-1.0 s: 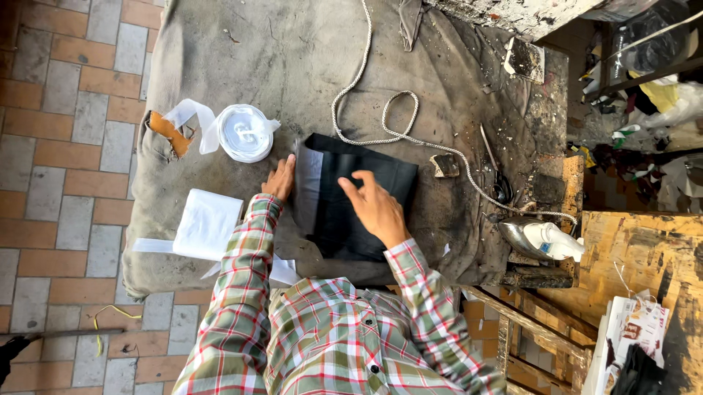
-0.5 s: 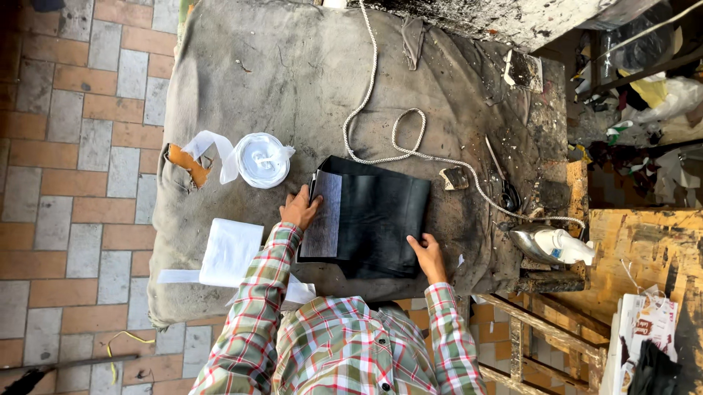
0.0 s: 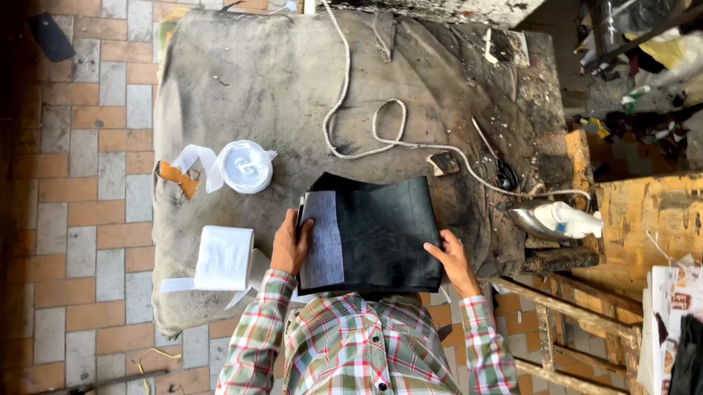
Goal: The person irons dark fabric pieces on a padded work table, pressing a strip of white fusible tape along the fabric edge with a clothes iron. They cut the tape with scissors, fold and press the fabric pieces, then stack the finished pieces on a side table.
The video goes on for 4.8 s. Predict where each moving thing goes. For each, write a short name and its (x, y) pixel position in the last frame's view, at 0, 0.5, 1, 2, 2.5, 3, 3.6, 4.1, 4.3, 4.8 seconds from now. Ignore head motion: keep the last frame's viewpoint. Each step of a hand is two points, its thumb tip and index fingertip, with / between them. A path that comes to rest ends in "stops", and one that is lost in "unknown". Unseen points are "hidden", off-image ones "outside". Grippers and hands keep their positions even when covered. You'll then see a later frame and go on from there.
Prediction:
folded black fabric with white fusible strip: (368, 236) (400, 295) (433, 316) (486, 329) (521, 308) (581, 264) (664, 293) (626, 290) stops
left hand: (311, 219)/(302, 216) (371, 248)/(368, 241) (444, 277)/(437, 269) (606, 323)/(602, 314) (651, 294)/(653, 284) outside outside outside (661, 270)/(670, 269) (567, 271)/(564, 262)
right hand: (425, 244)/(428, 238) (457, 333)/(462, 332) (494, 376)/(498, 379) (536, 374)/(534, 380) (592, 374)/(591, 370) (657, 326)/(645, 318) (697, 306)/(689, 316) (610, 342)/(623, 367) (615, 344)/(655, 373) (630, 346)/(658, 358)

